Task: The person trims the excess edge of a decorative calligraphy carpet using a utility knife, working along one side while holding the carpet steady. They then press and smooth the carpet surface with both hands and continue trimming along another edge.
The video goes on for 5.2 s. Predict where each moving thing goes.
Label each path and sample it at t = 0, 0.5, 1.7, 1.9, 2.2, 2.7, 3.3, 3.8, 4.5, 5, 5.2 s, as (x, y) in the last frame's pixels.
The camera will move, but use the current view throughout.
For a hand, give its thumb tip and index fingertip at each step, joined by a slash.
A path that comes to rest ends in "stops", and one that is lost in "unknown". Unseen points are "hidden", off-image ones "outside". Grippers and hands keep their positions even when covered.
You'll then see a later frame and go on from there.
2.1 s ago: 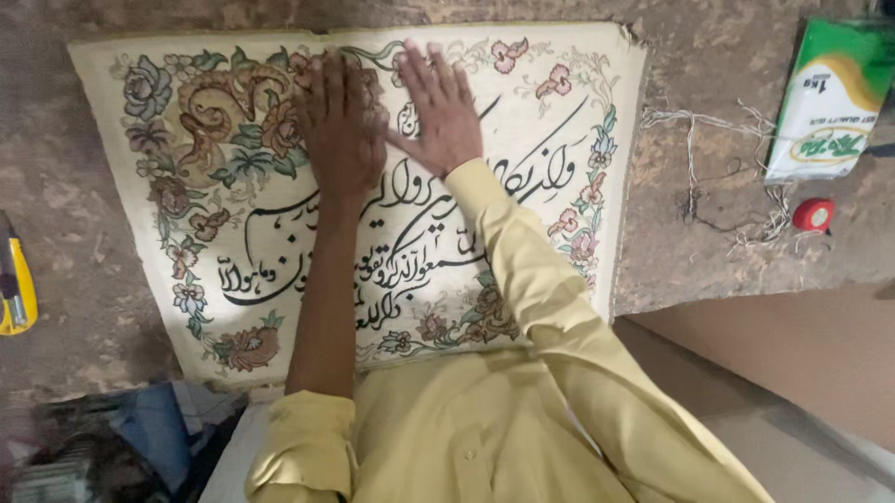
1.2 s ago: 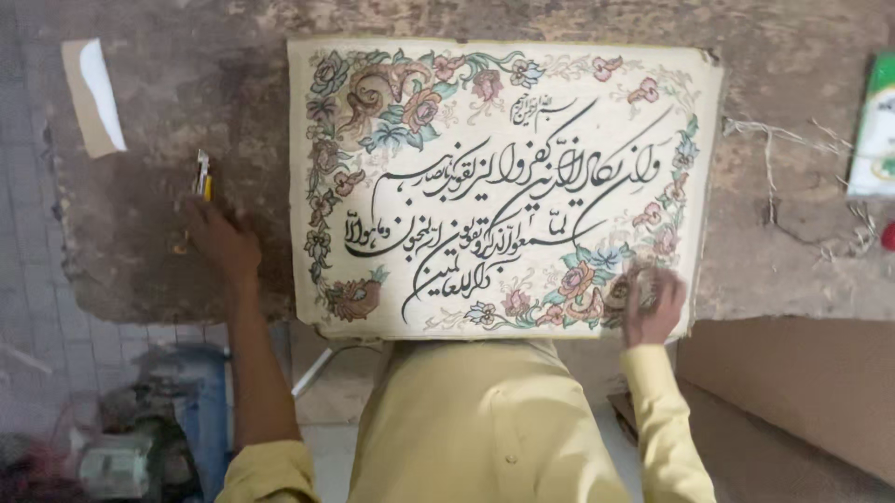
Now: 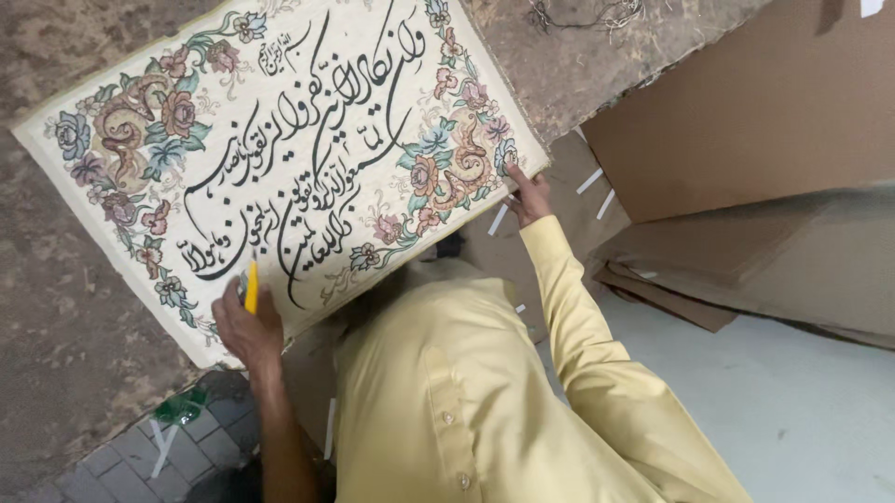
floral calligraphy carpet: (287, 168) (307, 147) (256, 228) (264, 221) (273, 218) (267, 213) (259, 219) (256, 220) (265, 215) (269, 215) (270, 209)
yellow utility knife: (252, 286) (186, 386) (410, 264) (481, 222) (499, 202) (459, 229) (479, 261) (475, 232) (472, 237) (476, 232) (488, 222)
left hand: (267, 287)/(235, 281) (225, 346)/(204, 363) (387, 286)/(381, 261) (430, 253)/(449, 222) (444, 239)/(460, 212) (448, 262)/(424, 230) (462, 275)/(450, 252) (451, 252)/(441, 248) (454, 258)/(433, 223) (441, 258)/(460, 222) (444, 251)/(464, 216)
right hand: (509, 165)/(516, 161) (502, 172)/(510, 161) (469, 213)/(467, 192) (466, 215)/(455, 198) (464, 223)/(454, 203) (462, 220)/(452, 204) (463, 219)/(454, 202) (461, 218)/(453, 202) (462, 223)/(454, 203) (460, 225)/(447, 204) (457, 226)/(446, 205)

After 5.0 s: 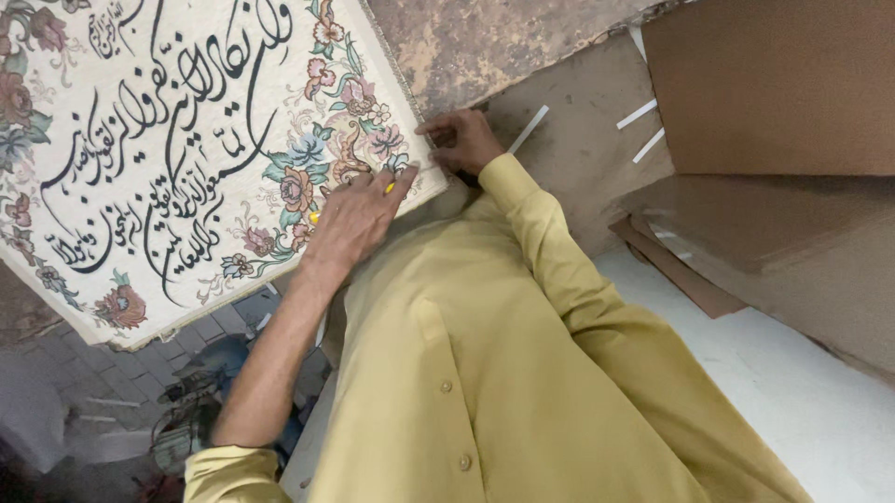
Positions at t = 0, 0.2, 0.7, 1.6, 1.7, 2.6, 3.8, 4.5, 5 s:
yellow utility knife: (366, 196) (377, 186) (388, 178) (394, 169) (385, 178) (353, 183) (375, 183) (352, 188) (363, 196)
left hand: (381, 201)/(408, 161) (385, 194)/(415, 154) (410, 181)/(421, 149) (419, 167)/(419, 150) (417, 168)/(420, 148) (361, 194)/(394, 156) (401, 179)/(400, 163) (378, 183)/(389, 167) (386, 191)/(393, 168)
right hand: (433, 156)/(420, 129) (430, 157)/(418, 130) (430, 153)/(416, 129) (431, 144)/(413, 129) (427, 146)/(412, 129) (428, 154)/(421, 126) (415, 158)/(406, 135) (419, 161)/(407, 132) (406, 169)/(403, 137)

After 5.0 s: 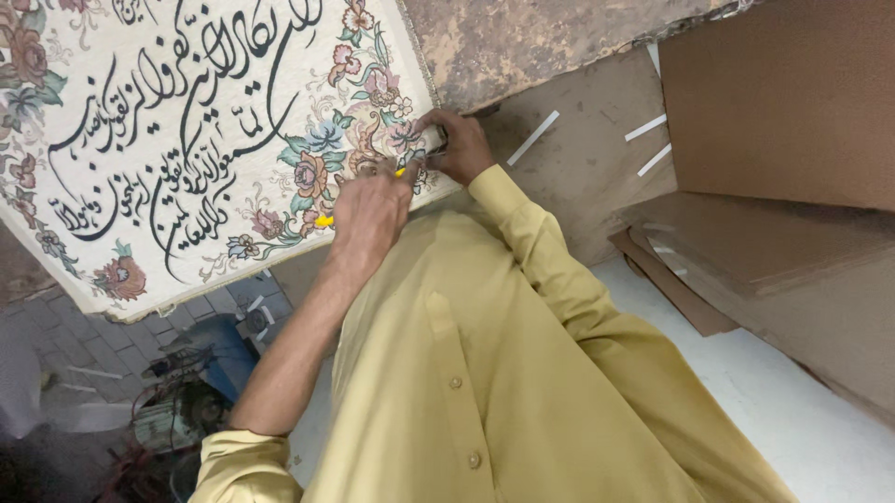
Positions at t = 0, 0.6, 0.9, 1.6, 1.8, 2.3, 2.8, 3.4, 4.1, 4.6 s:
floral calligraphy carpet: (193, 95) (192, 97) (193, 97) (214, 143) (223, 159) (230, 168) (236, 173) (234, 171) (233, 157) (234, 165)
yellow utility knife: (378, 187) (386, 178) (385, 178) (408, 186) (412, 187) (409, 190) (414, 181) (416, 190) (408, 245) (341, 161)
left hand: (401, 185)/(410, 162) (416, 169)/(408, 165) (417, 168)/(407, 168) (416, 193)/(407, 169) (417, 195)/(409, 171) (418, 192)/(406, 171) (422, 187)/(420, 188) (428, 202)/(417, 187) (405, 265)/(405, 218) (348, 173)/(324, 136)
right hand: (421, 164)/(421, 132) (420, 153)/(419, 128) (418, 153)/(418, 126) (423, 165)/(422, 114) (424, 162)/(424, 114) (422, 161)/(418, 115) (423, 162)/(420, 115) (427, 165)/(422, 117) (443, 166)/(442, 121) (408, 171)/(432, 173)

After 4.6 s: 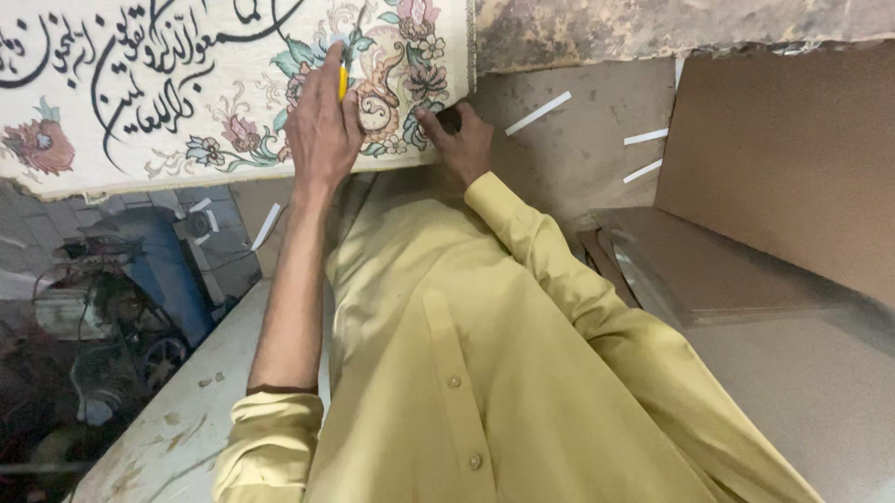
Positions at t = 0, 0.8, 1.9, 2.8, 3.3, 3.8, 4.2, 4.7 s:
floral calligraphy carpet: (210, 42) outside outside (150, 47) (145, 39) (132, 28) (137, 17) outside
yellow utility knife: (343, 78) (267, 118) (355, 132) (375, 135) (376, 132) (381, 137) (332, 146) (347, 120)
left hand: (347, 94)/(330, 42) (252, 113)/(252, 94) (342, 149)/(359, 104) (382, 153)/(379, 119) (389, 153)/(385, 122) (391, 159)/(380, 119) (337, 155)/(328, 106) (334, 147)/(362, 111)
right hand: (414, 112)/(438, 121) (388, 106)/(397, 104) (390, 106)/(385, 104) (389, 110)/(395, 103) (392, 110)/(394, 98) (395, 107)/(395, 97) (390, 104)/(397, 82) (389, 112)/(394, 111)

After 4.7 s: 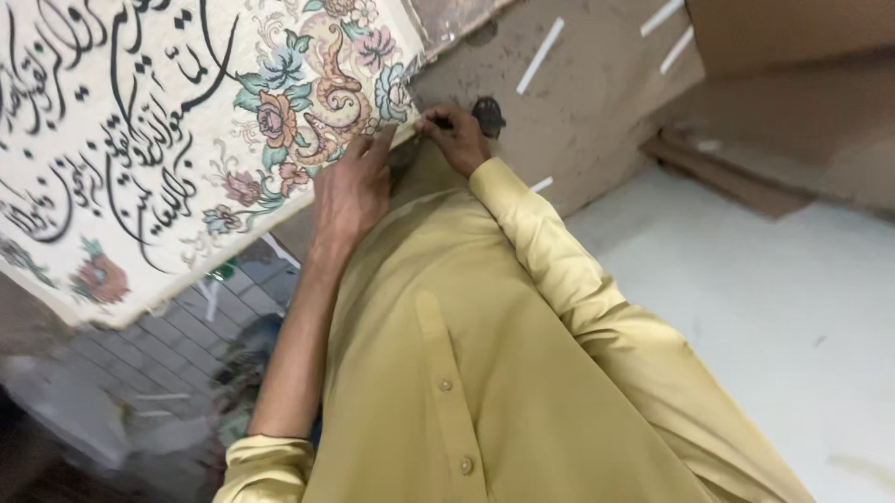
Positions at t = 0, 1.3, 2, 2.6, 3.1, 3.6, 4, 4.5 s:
floral calligraphy carpet: (147, 112) (143, 49) (144, 47) (149, 47) (150, 44) (128, 48) (121, 45) (104, 61)
yellow utility knife: (383, 137) (385, 144) (387, 140) (392, 131) (394, 130) (379, 140) (378, 108) (358, 126)
left hand: (383, 167)/(392, 120) (363, 171)/(399, 130) (387, 156)/(381, 158) (389, 151)/(398, 129) (400, 144)/(389, 145) (372, 161)/(393, 128) (352, 146)/(372, 98) (353, 157)/(376, 119)
right hand: (412, 116)/(417, 113) (399, 130)/(406, 129) (403, 132)/(411, 129) (406, 134)/(411, 127) (409, 132)/(414, 127) (411, 127)/(415, 125) (389, 127)/(405, 105) (393, 107)/(399, 102)

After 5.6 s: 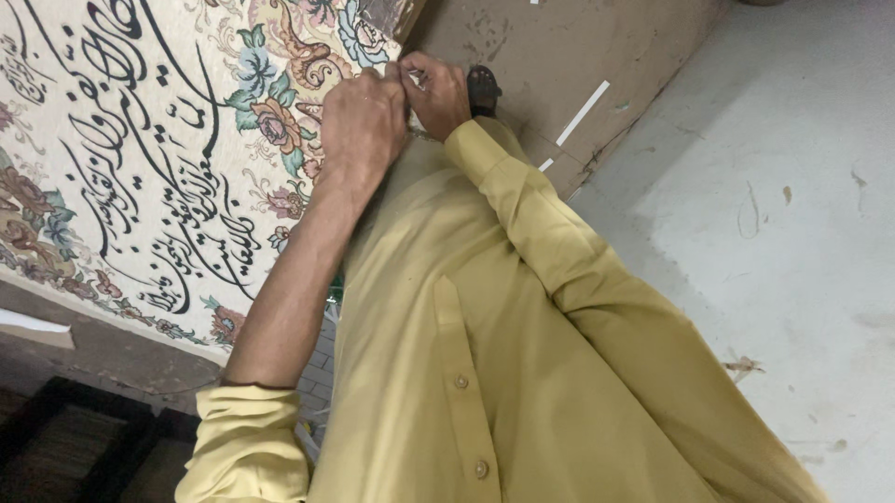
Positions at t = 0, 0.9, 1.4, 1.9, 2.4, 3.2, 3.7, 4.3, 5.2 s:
floral calligraphy carpet: (147, 133) (133, 146) (134, 141) (135, 134) (137, 139) (136, 152) (146, 176) (146, 184) (145, 210)
yellow utility knife: hidden (352, 99) (358, 106) (358, 103) (366, 97) (335, 165) (328, 165) (311, 199) (288, 246)
left hand: (391, 87)/(382, 75) (344, 131)/(364, 81) (346, 147)/(367, 88) (346, 133)/(366, 92) (375, 120)/(370, 96) (329, 183)/(340, 162) (321, 192)/(340, 149) (354, 162)/(348, 169) (289, 274)/(300, 237)
right hand: (396, 68)/(399, 65) (398, 73)/(399, 64) (389, 85)/(392, 85) (389, 88)/(391, 87) (389, 87)/(392, 84) (416, 88)/(424, 85) (363, 139)/(369, 136) (369, 139)/(367, 134) (367, 178)/(374, 152)

